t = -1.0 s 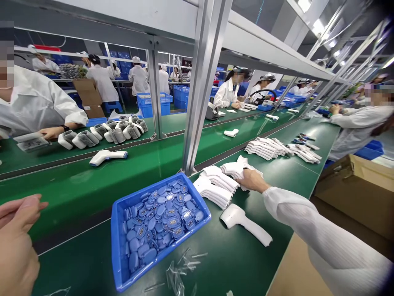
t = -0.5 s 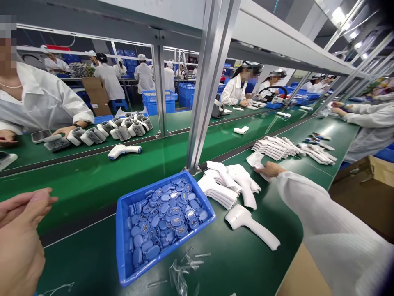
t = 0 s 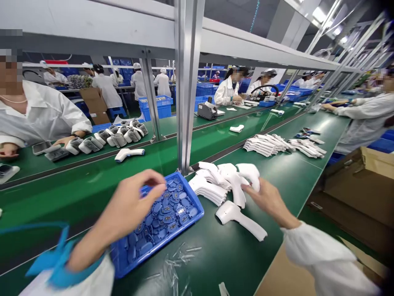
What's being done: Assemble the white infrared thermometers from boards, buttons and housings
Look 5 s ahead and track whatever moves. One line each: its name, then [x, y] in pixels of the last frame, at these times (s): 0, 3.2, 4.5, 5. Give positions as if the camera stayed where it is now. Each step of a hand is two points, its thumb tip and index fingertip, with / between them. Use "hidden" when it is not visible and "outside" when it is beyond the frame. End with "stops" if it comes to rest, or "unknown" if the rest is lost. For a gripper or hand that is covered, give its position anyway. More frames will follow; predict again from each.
white housing shell: [240, 219] [240, 219] [240, 219] [215, 253]
left hand: [165, 184]/[162, 187] [11, 236]/[11, 237] outside outside
right hand: [242, 184]/[250, 187] outside/[183, 279] [176, 294]/[186, 271] unknown

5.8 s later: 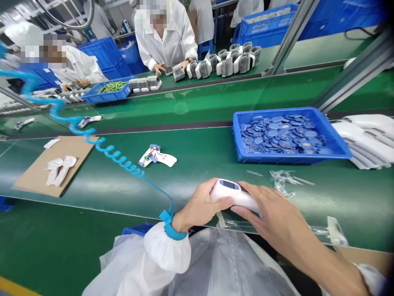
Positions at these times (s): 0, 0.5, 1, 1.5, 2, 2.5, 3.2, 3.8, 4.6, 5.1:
white housing shell: [234, 198] [231, 195] [228, 192] [222, 189] [200, 171] [217, 180] [224, 167] [226, 190] [216, 182] [174, 95]
thermometer body with circuit board: [233, 191] [226, 191] [219, 190] [218, 185] [200, 167] [217, 177] [226, 164] [225, 188] [217, 180] [174, 95]
thermometer body with circuit board: [89, 120] [89, 120] [89, 120] [89, 120] [89, 120] [89, 120] [89, 120] [89, 120] [89, 120] [132, 111]
blue oval battery cap: hidden hidden hidden hidden hidden [229, 151] [238, 160] hidden hidden hidden
left hand: [237, 200]/[231, 190] [227, 203]/[228, 201] [237, 199]/[229, 188] [221, 191]/[222, 178] [207, 159]/[207, 170] [226, 158]/[227, 166] [231, 172]/[231, 168] [213, 163]/[207, 182] [202, 151]/[204, 168] [161, 96]/[158, 104]
right hand: [239, 203]/[239, 185] [208, 170]/[220, 187] [228, 161]/[232, 183] [261, 143]/[257, 151] [239, 135]/[250, 140] [235, 154]/[229, 152] [240, 165]/[234, 156] [223, 191]/[219, 186] [212, 188]/[215, 193] unknown

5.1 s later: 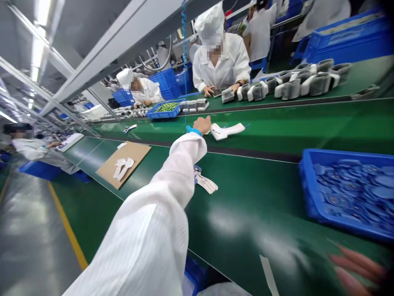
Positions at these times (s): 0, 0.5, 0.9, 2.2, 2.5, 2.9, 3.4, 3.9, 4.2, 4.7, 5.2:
white housing shell: hidden hidden hidden hidden outside outside outside outside outside outside [298, 263]
thermometer body with circuit board: [195, 139] [226, 138] [295, 269] hidden outside outside outside outside outside outside [295, 255]
left hand: [210, 120]/[205, 126] [209, 146]/[202, 144] [283, 243]/[270, 228] [309, 230]/[311, 259] [305, 229]/[317, 260] [336, 292]/[320, 263] outside/[306, 268] [292, 270]/[288, 249] [296, 265]/[287, 244] [305, 274]/[280, 247] [269, 237]/[261, 227]

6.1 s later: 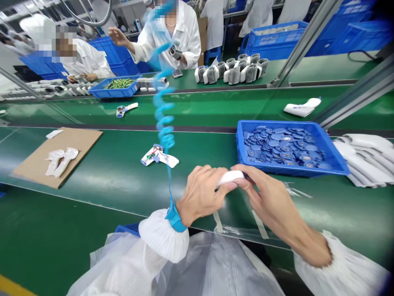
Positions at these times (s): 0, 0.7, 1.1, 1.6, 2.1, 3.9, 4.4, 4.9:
white housing shell: [230, 178] [232, 201] [227, 187] [258, 108] stops
white housing shell: hidden hidden hidden hidden hidden outside [365, 172] [287, 192]
thermometer body with circuit board: [230, 176] [232, 201] [227, 187] [258, 108] stops
thermometer body with circuit board: [127, 109] [127, 109] [127, 109] [152, 97] [176, 100] hidden hidden hidden
blue oval battery cap: [245, 175] [242, 211] [239, 204] hidden hidden hidden hidden hidden
left hand: [235, 182]/[228, 180] [200, 164]/[207, 183] [215, 165]/[207, 178] [160, 101]/[153, 102] [164, 118]/[161, 118] [240, 177]/[237, 185] [244, 181]/[244, 191] [242, 181]/[240, 183]
right hand: [240, 176]/[234, 172] [229, 189]/[226, 204] [224, 195]/[221, 193] unknown

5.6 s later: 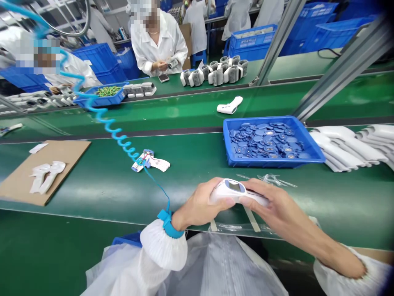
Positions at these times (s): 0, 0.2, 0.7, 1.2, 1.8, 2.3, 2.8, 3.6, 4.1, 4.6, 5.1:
white housing shell: [237, 196] [219, 192] [212, 189] [205, 186] [206, 175] [209, 168] [213, 170] [214, 195] [185, 153] [178, 103] [178, 103]
thermometer body with circuit board: [236, 189] [218, 187] [210, 186] [203, 185] [205, 172] [210, 166] [213, 169] [213, 195] [185, 153] [178, 103] [178, 103]
thermometer body with circuit board: [151, 162] [151, 162] [151, 162] [151, 162] [151, 162] [151, 162] [151, 162] [151, 162] [151, 162] [151, 163] [167, 169]
blue oval battery cap: hidden hidden hidden hidden hidden [223, 156] hidden hidden [209, 148] hidden hidden
left hand: [238, 202]/[230, 192] [236, 201]/[228, 189] [215, 193]/[216, 185] [219, 192]/[210, 189] [205, 180]/[200, 178] [219, 171]/[217, 164] [218, 178]/[216, 174] [200, 160]/[200, 179] [178, 133]/[173, 147] [154, 142]/[143, 141] [169, 167]/[165, 166]
right hand: [239, 196]/[232, 189] [221, 170]/[228, 185] [203, 162]/[215, 181] [210, 153]/[213, 174] [241, 141]/[239, 140] [222, 155]/[220, 154] [221, 171]/[218, 166] [211, 194]/[210, 199] [275, 184]/[275, 178] [251, 183]/[243, 180] [262, 195]/[265, 175]

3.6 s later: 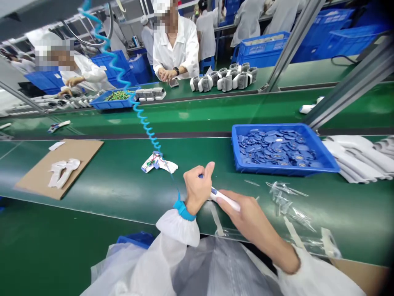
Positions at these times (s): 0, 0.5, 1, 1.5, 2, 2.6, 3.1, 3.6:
white housing shell: [223, 198] [194, 156] [189, 108] stops
thermometer body with circuit board: [223, 198] [194, 156] [189, 108] stops
thermometer body with circuit board: [159, 164] [159, 164] [159, 164] [175, 171] [232, 197] [232, 190] [231, 187] [239, 191]
left hand: [208, 163]/[207, 182] [186, 136]/[180, 149] [163, 144]/[152, 142] [178, 168]/[173, 168] [238, 203]/[231, 197] [229, 185]/[225, 186] [234, 190]/[227, 177] [234, 204]/[230, 184]
right hand: [218, 197]/[216, 203] [285, 190]/[284, 184] [259, 188]/[250, 185] [270, 201]/[273, 181] [243, 186]/[238, 185] [294, 185]/[297, 178] [236, 198]/[233, 212] [233, 193]/[247, 217]

